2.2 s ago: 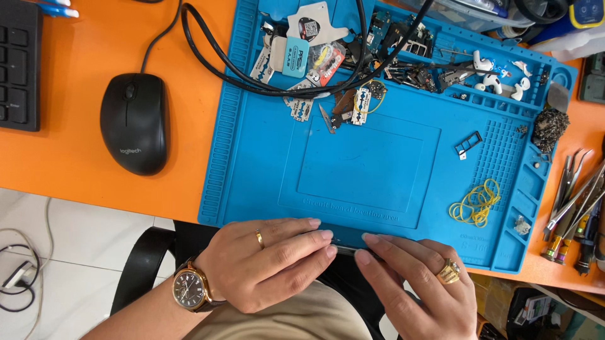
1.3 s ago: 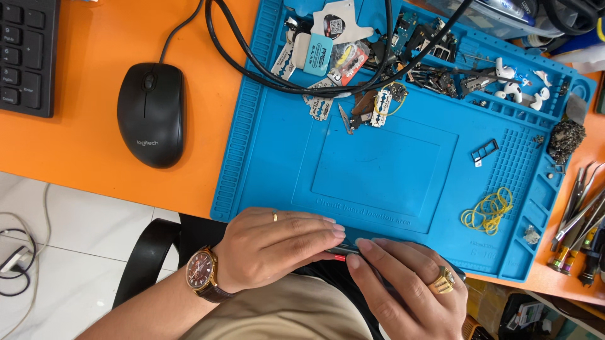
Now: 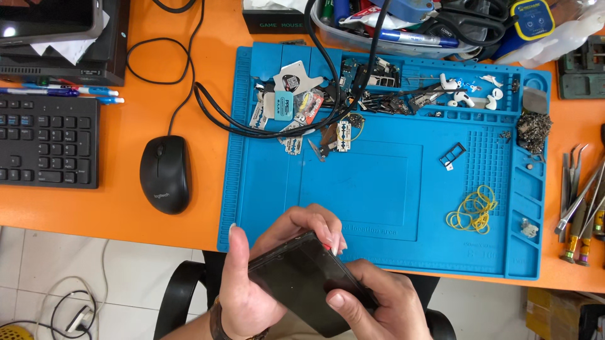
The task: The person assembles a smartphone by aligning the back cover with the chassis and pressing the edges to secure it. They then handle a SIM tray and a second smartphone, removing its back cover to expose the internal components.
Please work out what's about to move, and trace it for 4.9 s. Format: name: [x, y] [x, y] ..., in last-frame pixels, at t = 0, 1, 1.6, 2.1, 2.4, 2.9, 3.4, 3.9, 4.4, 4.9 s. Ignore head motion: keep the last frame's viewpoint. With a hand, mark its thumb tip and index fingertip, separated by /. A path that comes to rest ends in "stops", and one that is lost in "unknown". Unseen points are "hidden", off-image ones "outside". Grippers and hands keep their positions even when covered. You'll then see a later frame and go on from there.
black Samsung smartphone: [310, 283] [307, 282] [307, 282] [307, 282] [307, 282] [321, 302] [329, 304] [337, 310] [342, 308] [342, 305]
left hand: [235, 229]/[321, 253] [231, 227]/[325, 246] [237, 224]/[326, 248] [240, 222]/[326, 249] [245, 220]/[323, 250] [283, 225]/[355, 272] [314, 231]/[366, 270] [326, 235]/[378, 274] [331, 233]/[380, 275] [330, 232]/[379, 273]
right hand: [331, 299]/[334, 294] [326, 294]/[338, 302] [325, 293]/[337, 302] [325, 292]/[341, 303] [324, 293]/[342, 304] [371, 288]/[336, 280] [369, 283]/[340, 276] [383, 294]/[365, 277] [387, 295]/[372, 274] [385, 290]/[365, 275]

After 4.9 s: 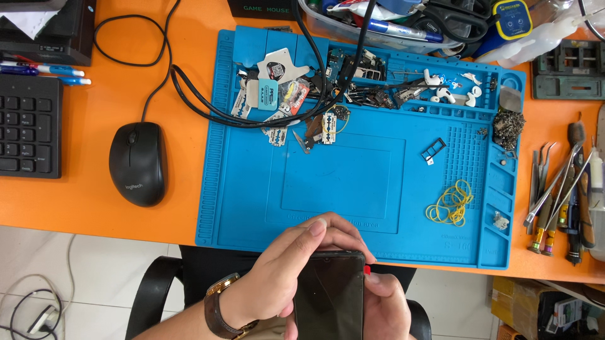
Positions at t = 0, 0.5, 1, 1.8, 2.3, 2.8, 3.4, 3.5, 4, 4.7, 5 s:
black Samsung smartphone: [329, 297] [329, 296] [327, 297] [327, 296] [319, 293] [396, 321] [438, 270] [448, 246] [432, 209] [429, 184] [428, 190]
left hand: [321, 223]/[368, 264] [318, 223]/[364, 261] [316, 224]/[364, 263] [315, 221]/[362, 261] [293, 212]/[353, 252] outside/[416, 301] [366, 307]/[382, 222] [391, 314]/[393, 233] [417, 274]/[413, 232] [373, 240]/[366, 171] [370, 239]/[367, 174]
right hand: [370, 281]/[350, 267] [367, 279]/[349, 269] [366, 276]/[349, 269] [360, 283]/[342, 263] [364, 288]/[328, 276] unknown

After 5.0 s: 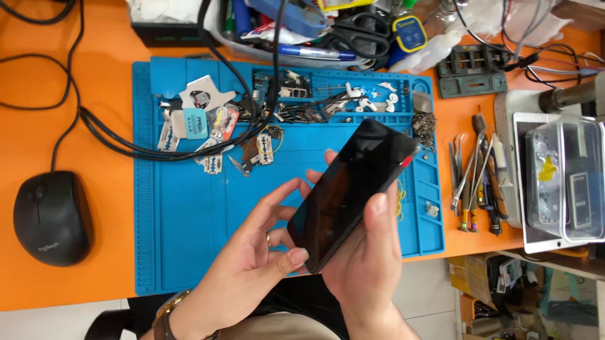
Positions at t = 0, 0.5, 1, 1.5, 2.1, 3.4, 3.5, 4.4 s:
black Samsung smartphone: [352, 195] [353, 217] [276, 247] [278, 264] [261, 252] [268, 275] [263, 287] [234, 282]
left hand: [306, 251]/[300, 186] [293, 265]/[279, 183] [281, 277]/[285, 229] [282, 280]/[273, 248] [272, 258]/[261, 239] [277, 307]/[279, 259] [185, 320]/[279, 266] [134, 266]/[263, 275]
right hand: [381, 203]/[369, 154] [397, 229]/[321, 188] [310, 296]/[285, 226] [311, 295]/[289, 250] [294, 259]/[294, 256] [315, 276]/[303, 248] [309, 276]/[300, 256] [275, 274]/[270, 262]

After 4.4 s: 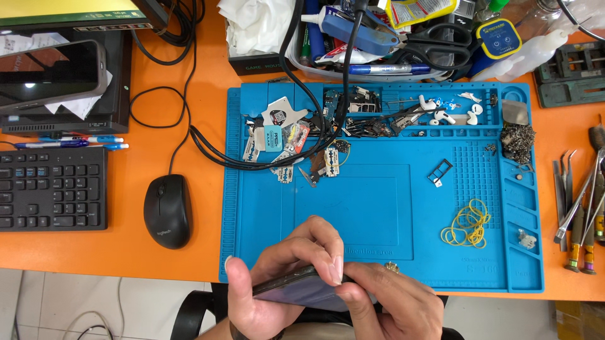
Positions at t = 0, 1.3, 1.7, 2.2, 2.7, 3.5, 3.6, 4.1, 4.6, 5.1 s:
black Samsung smartphone: [304, 289] [306, 287] [301, 287] [306, 286] [305, 286] [305, 287] [305, 286] [317, 288] [373, 311] [411, 281]
left hand: [229, 262]/[331, 287] [230, 246]/[320, 265] [235, 240]/[312, 264] [233, 240]/[319, 266] [231, 239]/[317, 264] [233, 238]/[317, 262] [234, 237]/[317, 261] [233, 243]/[336, 250] [376, 334]/[381, 303] [356, 309]/[367, 278]
right hand: [342, 288]/[337, 275] [347, 270]/[352, 251] [343, 270]/[345, 259] [347, 270]/[353, 258] [345, 270]/[352, 259] [346, 271]/[350, 258] [345, 270]/[350, 257] [361, 270]/[368, 258] [397, 308]/[398, 290] [498, 285]/[502, 268]

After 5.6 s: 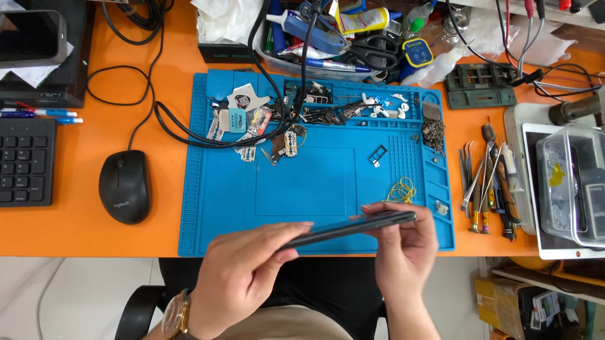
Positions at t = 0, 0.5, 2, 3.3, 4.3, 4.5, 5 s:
black Samsung smartphone: [345, 229] [284, 227] [299, 244] [301, 241] [302, 238] [301, 238] [298, 233]
black SIM tray: [377, 154] [377, 154] [377, 154] [377, 154] [377, 154] [377, 154] [345, 203]
small white SIM card: [376, 164] [376, 164] [376, 161] [325, 201] stops
left hand: [296, 255]/[307, 232] [248, 240]/[262, 226] [268, 275]/[268, 248] [269, 271]/[271, 247] [275, 268]/[272, 249] [276, 270]/[273, 248] [274, 265]/[271, 243]
right hand: [390, 228]/[393, 217] [392, 193]/[383, 182] [381, 165]/[385, 165] [324, 200]/[338, 197] [323, 201]/[334, 192] [326, 199]/[337, 194] [328, 204]/[328, 199]

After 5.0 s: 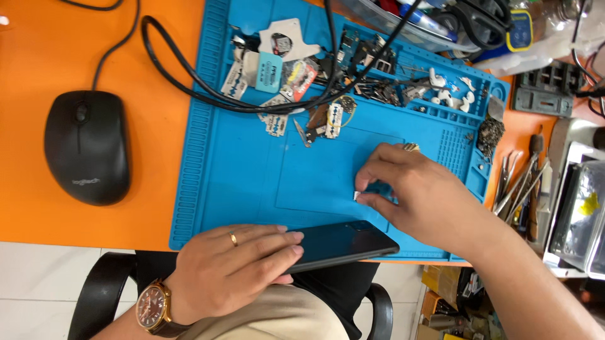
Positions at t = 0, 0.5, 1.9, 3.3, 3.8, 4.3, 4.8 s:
black Samsung smartphone: [333, 246] [323, 246] [350, 218] [318, 200] [318, 200] [318, 200] [313, 195]
black SIM tray: [369, 196] [386, 245] hidden hidden hidden hidden hidden
small clear plastic packet: hidden hidden hidden hidden [482, 218] [493, 205] [505, 190]
left hand: [298, 283]/[300, 256] [291, 271]/[298, 249] [303, 264]/[310, 241] [273, 221]/[270, 201] unknown
right hand: [361, 205]/[363, 198] [399, 250]/[387, 254] [436, 201]/[428, 178] [501, 232]/[499, 205] [478, 222]/[480, 220] [529, 225]/[538, 211] [514, 262]/[509, 254]

